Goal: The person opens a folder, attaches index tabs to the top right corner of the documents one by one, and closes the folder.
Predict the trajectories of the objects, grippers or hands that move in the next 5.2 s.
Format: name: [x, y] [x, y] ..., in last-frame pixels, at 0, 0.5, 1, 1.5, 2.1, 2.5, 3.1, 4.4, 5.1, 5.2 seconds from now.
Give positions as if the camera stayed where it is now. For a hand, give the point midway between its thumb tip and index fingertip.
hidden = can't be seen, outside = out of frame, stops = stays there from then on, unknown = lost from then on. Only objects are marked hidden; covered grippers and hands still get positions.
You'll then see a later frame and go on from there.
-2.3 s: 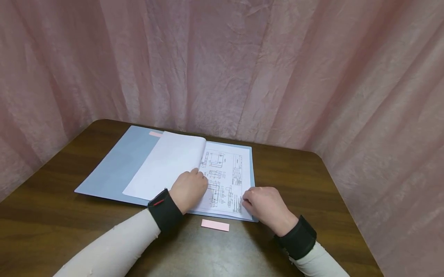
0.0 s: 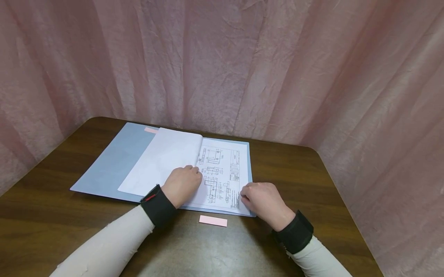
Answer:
pad of pink index tabs: [213, 221] [213, 221] [213, 221] [213, 221] [214, 221] [214, 221] [219, 219] [225, 181] stops
left hand: [192, 181] [199, 184] [208, 206] [209, 219] [208, 219] [208, 218] [214, 220] [217, 182] stops
right hand: [240, 198] [240, 198] [240, 199] [239, 198] [240, 198] [240, 198] [240, 198] [240, 194] [231, 181] [230, 180]

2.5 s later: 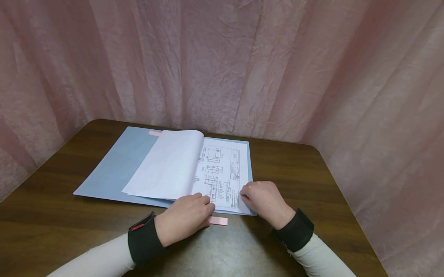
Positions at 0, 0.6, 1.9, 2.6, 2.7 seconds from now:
pad of pink index tabs: [214, 220] [219, 218] [225, 180] stops
left hand: [208, 218] [214, 219] [217, 181] stops
right hand: [240, 197] [240, 197] [240, 193] [231, 180] [230, 179]

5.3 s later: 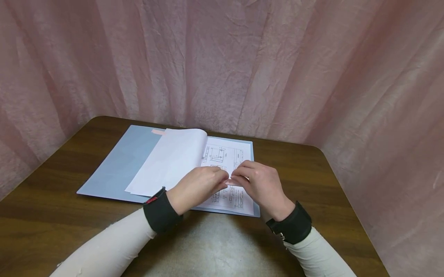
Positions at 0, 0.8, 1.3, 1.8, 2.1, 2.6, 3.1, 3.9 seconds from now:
pad of pink index tabs: [230, 182] [231, 186] [227, 180] [227, 184] [228, 189] [223, 207] [220, 223] [217, 224]
single pink index tab: [231, 178] [232, 174] [234, 169] [239, 164] stops
left hand: [225, 185] [226, 184] [223, 177] [219, 185] [219, 191] [215, 208] [212, 223] [208, 222]
right hand: [230, 178] [232, 174] [235, 170] [239, 166] stops

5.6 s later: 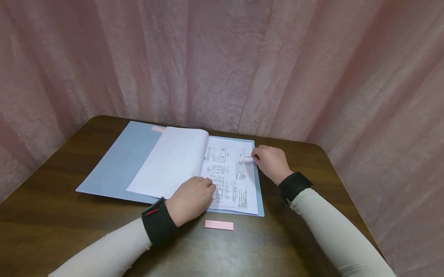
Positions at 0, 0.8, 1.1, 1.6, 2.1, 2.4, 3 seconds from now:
single pink index tab: [251, 157] [253, 147] stops
right hand: [251, 157] [254, 145] [253, 145] [253, 147] [253, 147] [253, 150] [254, 151]

